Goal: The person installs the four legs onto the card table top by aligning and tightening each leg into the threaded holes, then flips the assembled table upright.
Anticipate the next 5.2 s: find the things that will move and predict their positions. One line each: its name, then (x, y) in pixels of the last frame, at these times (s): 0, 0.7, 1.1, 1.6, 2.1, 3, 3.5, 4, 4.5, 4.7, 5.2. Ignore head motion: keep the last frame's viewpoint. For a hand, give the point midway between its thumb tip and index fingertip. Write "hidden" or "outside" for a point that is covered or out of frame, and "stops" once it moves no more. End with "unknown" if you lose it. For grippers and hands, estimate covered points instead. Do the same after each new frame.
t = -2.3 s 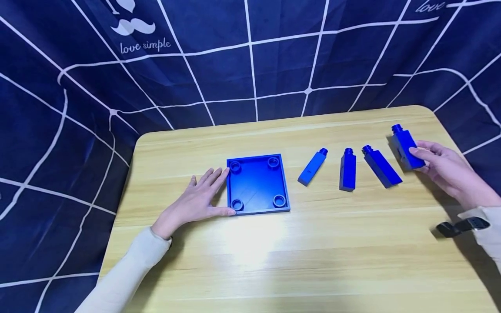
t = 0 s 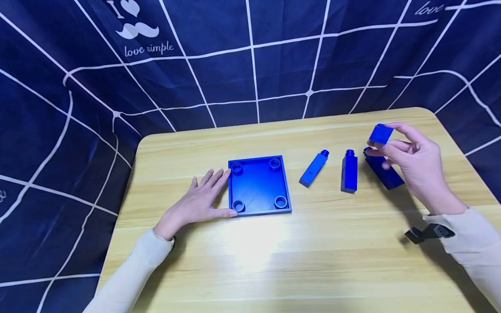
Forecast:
blue table leg: (380, 137) (358, 138) (342, 137) (318, 141) (285, 142) (253, 149) (243, 147) (237, 151) (233, 155) stops
right hand: (390, 135) (370, 136) (354, 135) (330, 139) (296, 141) (263, 146) (252, 145) (247, 146) (241, 152) stops

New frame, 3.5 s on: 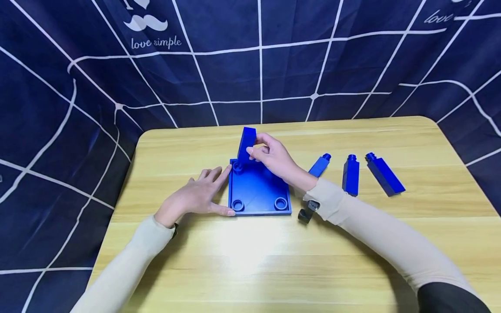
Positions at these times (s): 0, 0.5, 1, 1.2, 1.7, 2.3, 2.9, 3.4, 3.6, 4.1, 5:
blue table leg: (246, 147) (240, 151) (236, 154) stops
right hand: (255, 145) (250, 146) (244, 152) (243, 153) (240, 152) (242, 156) stops

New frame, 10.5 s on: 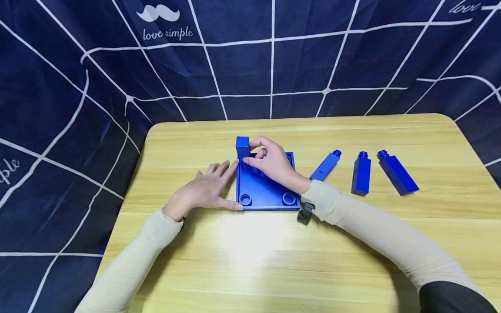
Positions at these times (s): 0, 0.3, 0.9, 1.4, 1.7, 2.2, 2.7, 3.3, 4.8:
right hand: (253, 154) (253, 153) (262, 155) (275, 157) (288, 158) (313, 165) (327, 175) (327, 173) (329, 159)

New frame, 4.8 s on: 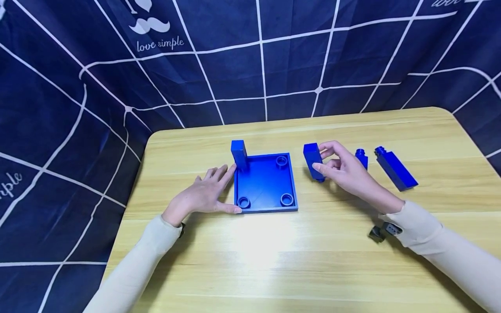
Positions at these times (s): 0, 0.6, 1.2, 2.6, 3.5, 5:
blue table leg: (314, 162) (313, 156) (307, 146) (285, 145) stops
right hand: (324, 157) (324, 150) (318, 141) (297, 140) (293, 147) (288, 147)

